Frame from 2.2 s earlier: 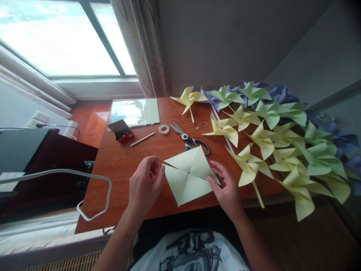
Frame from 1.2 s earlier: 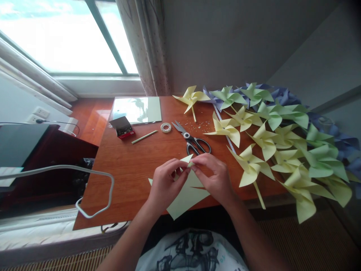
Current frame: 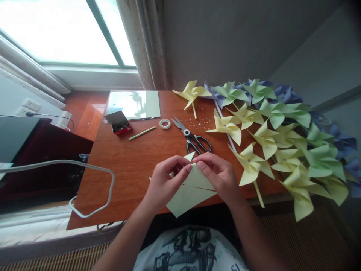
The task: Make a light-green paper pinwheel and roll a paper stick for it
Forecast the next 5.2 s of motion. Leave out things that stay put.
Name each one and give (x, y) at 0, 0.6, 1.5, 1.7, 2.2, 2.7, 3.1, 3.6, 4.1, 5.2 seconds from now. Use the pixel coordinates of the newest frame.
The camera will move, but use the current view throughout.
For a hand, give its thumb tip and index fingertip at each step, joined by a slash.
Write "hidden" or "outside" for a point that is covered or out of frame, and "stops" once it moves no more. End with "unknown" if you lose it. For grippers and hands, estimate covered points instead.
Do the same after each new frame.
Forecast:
light-green paper square with diagonal cuts: (185, 187) (185, 188) (186, 189) (185, 189) (182, 190) (180, 188) stops
left hand: (193, 166)/(191, 170) (195, 166)/(193, 170) (195, 165)/(194, 169) (196, 166)/(194, 170) (191, 166)/(193, 169) (188, 166)/(188, 171) (184, 166)/(185, 170) (182, 164)/(182, 167) (182, 163)/(182, 167) (186, 164)/(185, 167)
right hand: (198, 163)/(193, 164) (196, 166)/(194, 167) (197, 165)/(196, 168) (197, 165)/(195, 169) (198, 165)/(196, 168) (202, 153)/(200, 145) (194, 150)/(197, 140) (198, 149)/(200, 140) (197, 155)/(198, 146) (191, 162)/(188, 165)

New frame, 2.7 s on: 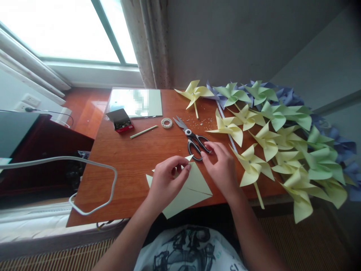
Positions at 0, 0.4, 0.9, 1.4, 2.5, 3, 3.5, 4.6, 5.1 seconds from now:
light-green paper square with diagonal cuts: (182, 187) (179, 187) (181, 187) (181, 186) (181, 187) (182, 187) (184, 185) (184, 175) (186, 175)
left hand: (189, 166)/(189, 170) (186, 165)/(186, 169) (184, 163)/(184, 166) (184, 162)/(184, 166) (188, 163)/(187, 166) (187, 163)/(187, 167) (186, 162)/(188, 166) (185, 162)/(188, 163) (187, 160)/(189, 162)
right hand: (203, 152)/(202, 145) (195, 150)/(198, 139) (200, 149)/(201, 140) (198, 154)/(199, 145) (194, 161)/(190, 164) (194, 162)/(191, 166) (192, 162)/(189, 165) (196, 165)/(186, 158) (195, 164)/(184, 157)

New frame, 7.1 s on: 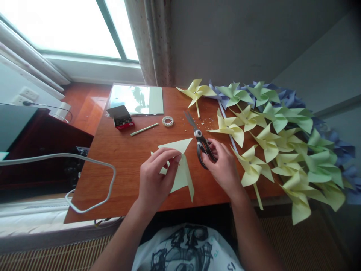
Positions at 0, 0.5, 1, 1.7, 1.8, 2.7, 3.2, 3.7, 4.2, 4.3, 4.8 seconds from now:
light-green paper square with diagonal cuts: (180, 167) (179, 168) (180, 169) (180, 167) (180, 168) (179, 164) (173, 175) (174, 176) (181, 173) (182, 173) (183, 178)
black-handled scissors: (200, 137) (197, 159) (198, 163) (199, 164) (200, 164) (208, 153) (203, 145) (200, 141) stops
left hand: (178, 158)/(183, 160) (176, 158)/(182, 158) (176, 159)/(184, 160) (178, 159)/(183, 159) (178, 159)/(184, 159) (178, 155)/(182, 158) (174, 153)/(173, 152) (175, 154)/(174, 155) (183, 157)/(183, 160) (185, 158)/(185, 161) (190, 160)/(189, 161)
right hand: (204, 154)/(206, 140) (198, 178)/(201, 152) (201, 182)/(203, 155) (204, 179)/(204, 156) (204, 179)/(204, 155) (207, 163)/(203, 152) (201, 155)/(205, 145) (202, 153)/(207, 143) (191, 160)/(189, 160) (190, 159)/(188, 162) (193, 158)/(192, 164)

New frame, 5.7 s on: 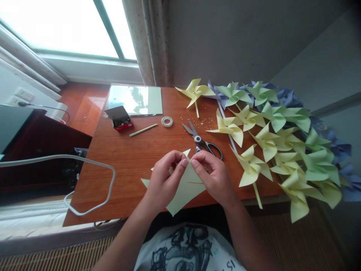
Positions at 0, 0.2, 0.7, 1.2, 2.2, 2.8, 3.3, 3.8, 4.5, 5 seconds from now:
light-green paper square with diagonal cuts: (182, 184) (183, 185) (187, 165) (188, 165) (189, 182) (192, 186) stops
left hand: (189, 160)/(186, 168) (187, 160)/(187, 167) (168, 163)/(170, 157) (175, 152)/(174, 151) (189, 164)/(190, 168) (193, 163)/(195, 162) (196, 161)/(195, 163) stops
right hand: (192, 161)/(191, 166) (195, 160)/(194, 166) (211, 152)/(210, 155) (211, 159)/(207, 162) (197, 155)/(195, 154) (200, 161)/(193, 161) (200, 162)/(192, 162) (196, 160)/(195, 161) stops

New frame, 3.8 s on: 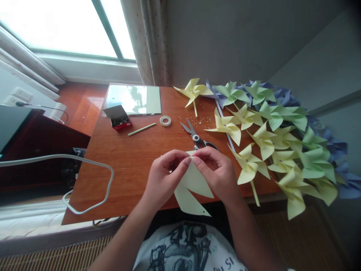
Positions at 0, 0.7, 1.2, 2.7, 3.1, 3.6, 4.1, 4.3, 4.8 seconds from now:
right hand: (194, 158)/(192, 159) (193, 159)/(191, 160) (193, 159)/(190, 160) (195, 161)/(193, 164) (194, 161)/(190, 163) (196, 160)/(190, 160) (194, 161)/(190, 162) (195, 162)/(186, 159) (195, 163)/(185, 156)

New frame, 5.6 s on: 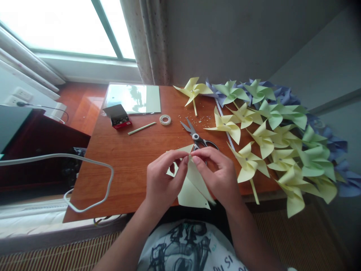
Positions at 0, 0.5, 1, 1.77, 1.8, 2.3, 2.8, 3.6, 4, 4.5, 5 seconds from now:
light-green paper square with diagonal cuts: (191, 179) (187, 181) (186, 183) (179, 182) stops
black-handled scissors: (197, 139) (197, 139) (197, 139) (198, 139) (198, 139) (197, 140) (200, 155) (198, 162) stops
left hand: (188, 159)/(190, 160) (191, 161)/(191, 161) (191, 161)/(190, 162) (184, 158)/(185, 160) (184, 158)/(185, 160) (184, 157)/(184, 159) (183, 156)/(182, 157) (181, 159)/(183, 157) stops
right hand: (195, 158)/(190, 158) (194, 159)/(192, 161) (194, 159)/(191, 161) (197, 158)/(202, 142) (197, 158)/(201, 143) (201, 155)/(206, 142) (199, 177)/(202, 149) (201, 180)/(203, 153) stops

